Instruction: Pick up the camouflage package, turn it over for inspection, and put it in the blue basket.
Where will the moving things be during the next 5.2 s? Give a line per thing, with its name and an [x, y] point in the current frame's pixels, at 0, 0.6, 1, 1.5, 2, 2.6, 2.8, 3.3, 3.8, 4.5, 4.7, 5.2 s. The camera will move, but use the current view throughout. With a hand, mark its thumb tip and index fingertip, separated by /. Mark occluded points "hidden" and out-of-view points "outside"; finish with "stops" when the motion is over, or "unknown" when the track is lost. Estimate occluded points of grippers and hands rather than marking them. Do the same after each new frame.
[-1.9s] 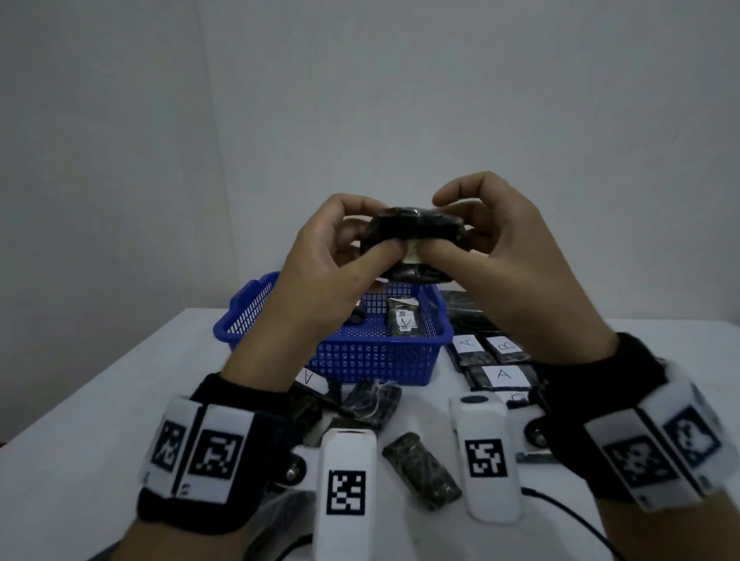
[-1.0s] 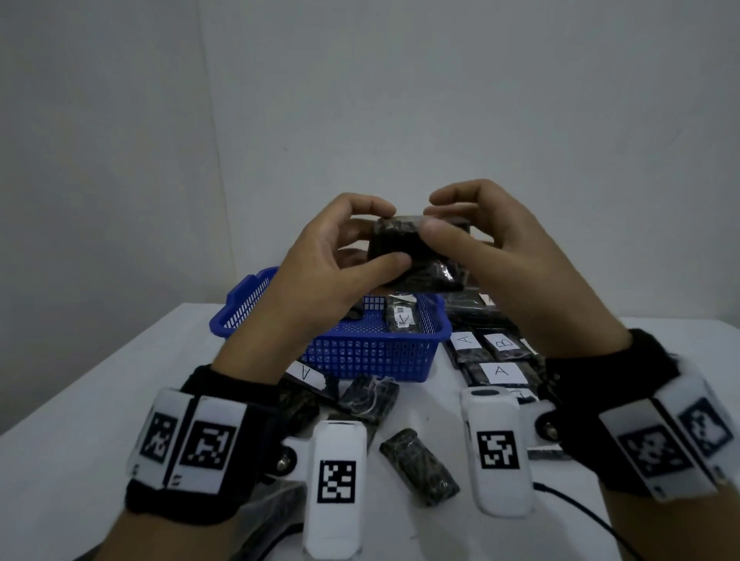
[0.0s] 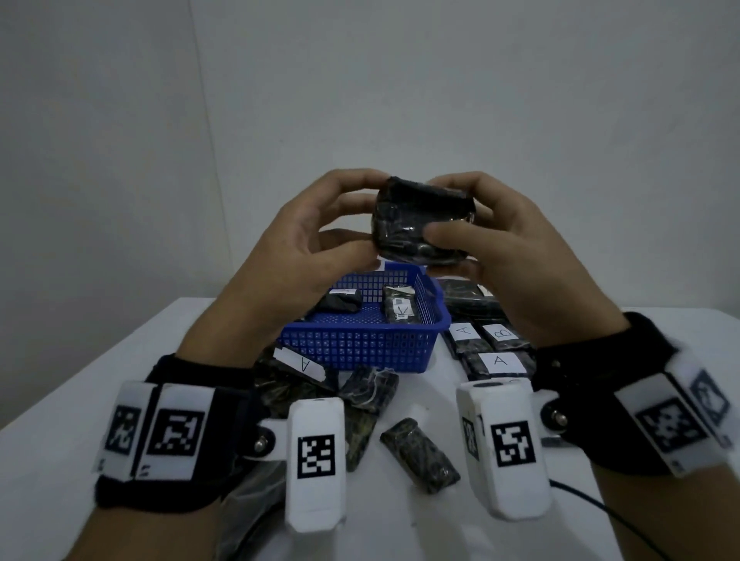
chunky camouflage package: [422, 221] [424, 229] [411, 214] [426, 224] [430, 230] [431, 231] [419, 237] [428, 232] [420, 228] [425, 235] [418, 226] [399, 221]
left hand: [380, 246]/[392, 187] [382, 253]/[393, 192] [390, 238]/[377, 192] [384, 209]/[400, 222] [401, 242]/[398, 220] [397, 246]/[397, 205] [390, 214]/[391, 204] [390, 250]/[389, 188] [394, 259]/[386, 190] [397, 259]/[389, 193] [388, 232]/[379, 186] [400, 253]/[378, 175]
right hand: [425, 230]/[423, 197] [430, 220]/[425, 213] [423, 212]/[441, 192] [434, 225]/[429, 201] [437, 230]/[432, 195] [433, 217]/[437, 215] [422, 229]/[420, 214] [426, 241]/[430, 212] [432, 201]/[412, 213] [428, 226]/[422, 211] [420, 227]/[422, 206] [426, 204]/[412, 204]

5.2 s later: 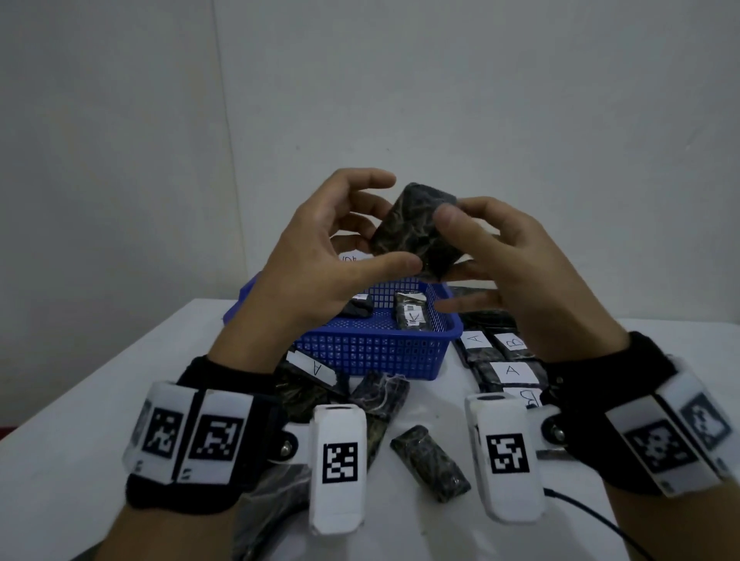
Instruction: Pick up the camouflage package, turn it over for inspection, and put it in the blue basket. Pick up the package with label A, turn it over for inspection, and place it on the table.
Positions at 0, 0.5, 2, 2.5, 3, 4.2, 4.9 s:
chunky camouflage package: [417, 229] [430, 226] [390, 267] [334, 242] [346, 292] [333, 309] [337, 312]
left hand: [417, 261]/[398, 184] [405, 254]/[408, 217] [361, 254]/[370, 250] [316, 225]/[329, 249] [305, 275]/[312, 281] [297, 274]/[300, 281] [312, 268]/[316, 275]
right hand: [445, 214]/[430, 213] [469, 198]/[431, 199] [386, 300]/[400, 260] [354, 256]/[346, 205] [357, 286]/[333, 284] [342, 322]/[326, 296] [350, 326]/[350, 308]

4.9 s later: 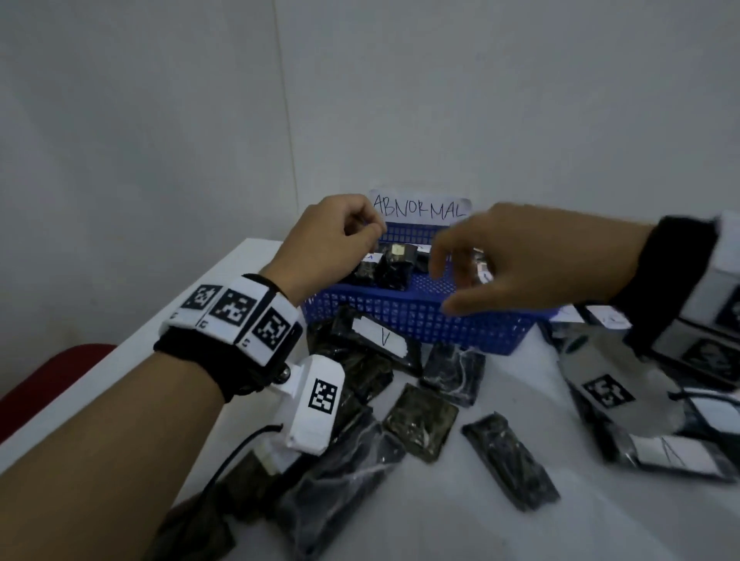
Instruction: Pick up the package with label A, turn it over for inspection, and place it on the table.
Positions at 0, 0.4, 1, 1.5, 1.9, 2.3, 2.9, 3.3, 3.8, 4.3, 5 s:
long camouflage package with label A: [275, 460] [295, 427] [407, 256] [589, 192] [570, 189] [593, 199] [597, 220] [597, 213] [588, 207] [625, 206] [680, 214]
left hand: [380, 222]/[386, 231] [309, 404]/[299, 402] [380, 252]/[372, 218] [544, 188]/[513, 170] [514, 169]/[518, 167] [542, 183]/[532, 178] [537, 216]/[527, 180] [542, 204]/[547, 178] [534, 198]/[519, 184] [518, 180]/[539, 164] [553, 153]/[617, 181]
right hand: [432, 306]/[430, 280] [339, 418]/[335, 363] [449, 260]/[442, 238] [598, 203]/[605, 186] [604, 199]/[584, 194] [611, 204]/[611, 188] [607, 224]/[649, 176] [630, 199]/[617, 183] [610, 228]/[647, 157] [659, 194]/[690, 142] [598, 260]/[654, 134]

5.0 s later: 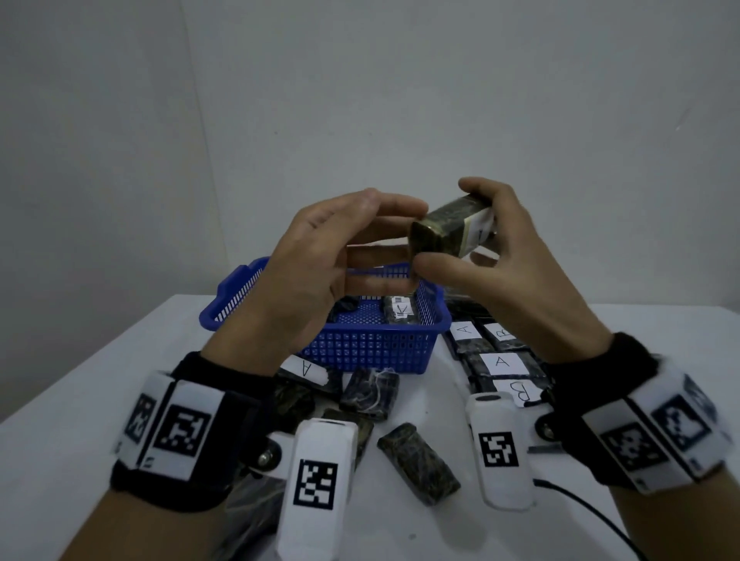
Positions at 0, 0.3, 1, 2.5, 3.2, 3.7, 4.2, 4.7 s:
long camouflage package with label A: [453, 228] [427, 247] [443, 256] [420, 253] [410, 243] [416, 240] [414, 242] [412, 255]
left hand: [375, 194]/[423, 211] [405, 242]/[415, 240] [423, 305]/[424, 248] [415, 296]/[415, 236] [386, 282]/[400, 216] [387, 250]/[384, 234] [382, 243]/[381, 226] [387, 266]/[379, 228]
right hand: [419, 264]/[458, 183] [401, 312]/[442, 173] [428, 251]/[435, 213] [422, 238]/[417, 228] [467, 200]/[434, 214] [444, 236]/[440, 216] [434, 252]/[436, 227] [433, 259]/[438, 230]

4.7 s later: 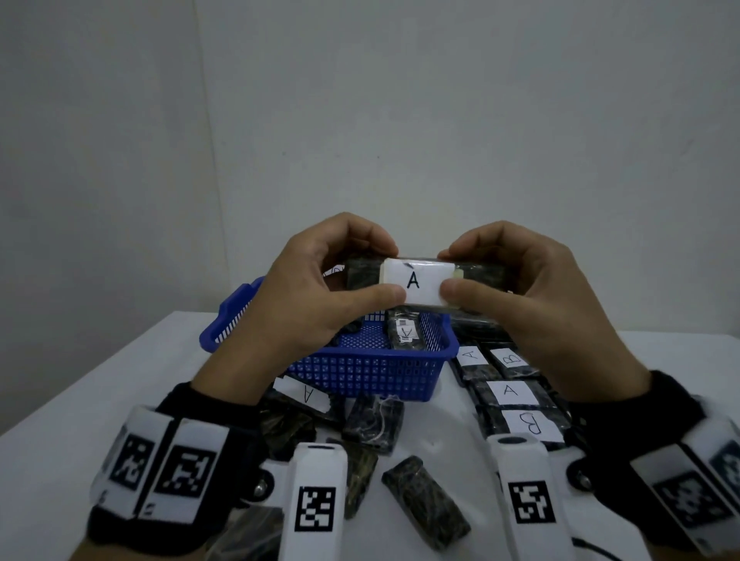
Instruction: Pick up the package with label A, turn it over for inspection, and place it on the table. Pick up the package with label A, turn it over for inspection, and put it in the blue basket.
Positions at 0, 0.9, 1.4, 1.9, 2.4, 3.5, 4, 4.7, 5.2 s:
long camouflage package with label A: [425, 283] [552, 398] [624, 513] [606, 507] [596, 532] stops
small camouflage package with label A: [425, 502] [425, 502] [425, 502] [425, 502] [425, 502] [419, 271] [430, 265] [450, 265] [440, 260]
left hand: [398, 294]/[391, 254] [510, 425]/[519, 379] [592, 539]/[587, 485] [577, 522]/[570, 464] [481, 470]/[480, 427] [391, 261]/[398, 271] [418, 263]/[413, 250] [423, 265]/[423, 246] [433, 269]/[418, 245]
right hand: [445, 288]/[450, 258] [559, 421]/[542, 379] [629, 536]/[606, 488] [614, 530]/[586, 466] [525, 498]/[513, 452] [430, 256]/[407, 276] [456, 244]/[431, 274] [436, 269]/[436, 271] [436, 288]/[438, 250]

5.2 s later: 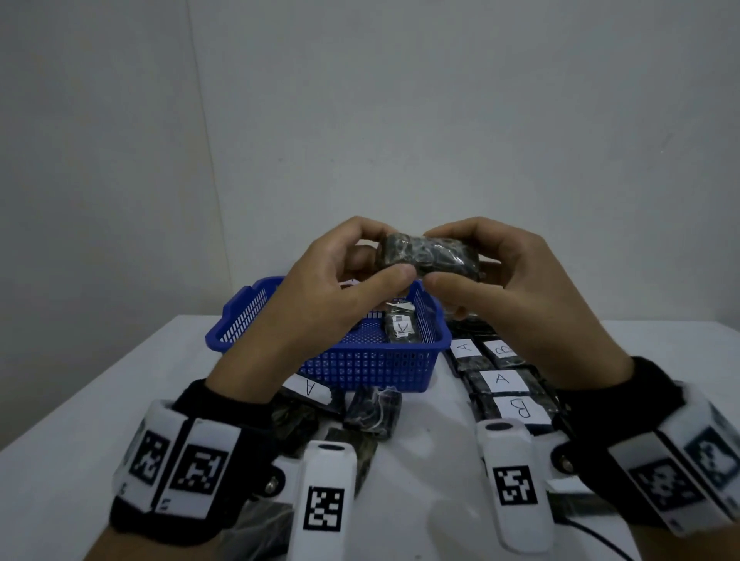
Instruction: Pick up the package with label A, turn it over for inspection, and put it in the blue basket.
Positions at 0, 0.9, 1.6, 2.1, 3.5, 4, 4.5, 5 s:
small camouflage package with label A: [429, 257] [427, 260] [419, 263] [421, 255] [446, 261] [426, 265] [430, 266] [423, 248]
left hand: [420, 265]/[407, 244] [414, 269]/[409, 245] [409, 278]/[404, 250] [401, 257]/[392, 248] [397, 235]/[431, 263] [419, 272]/[417, 264] [418, 292]/[410, 261] [409, 285]/[412, 239]
right hand: [423, 282]/[424, 248] [432, 278]/[430, 248] [431, 257]/[416, 273] [424, 252]/[420, 265] [412, 278]/[430, 229] [392, 326]/[415, 214] [422, 264]/[428, 247] [454, 237]/[407, 251]

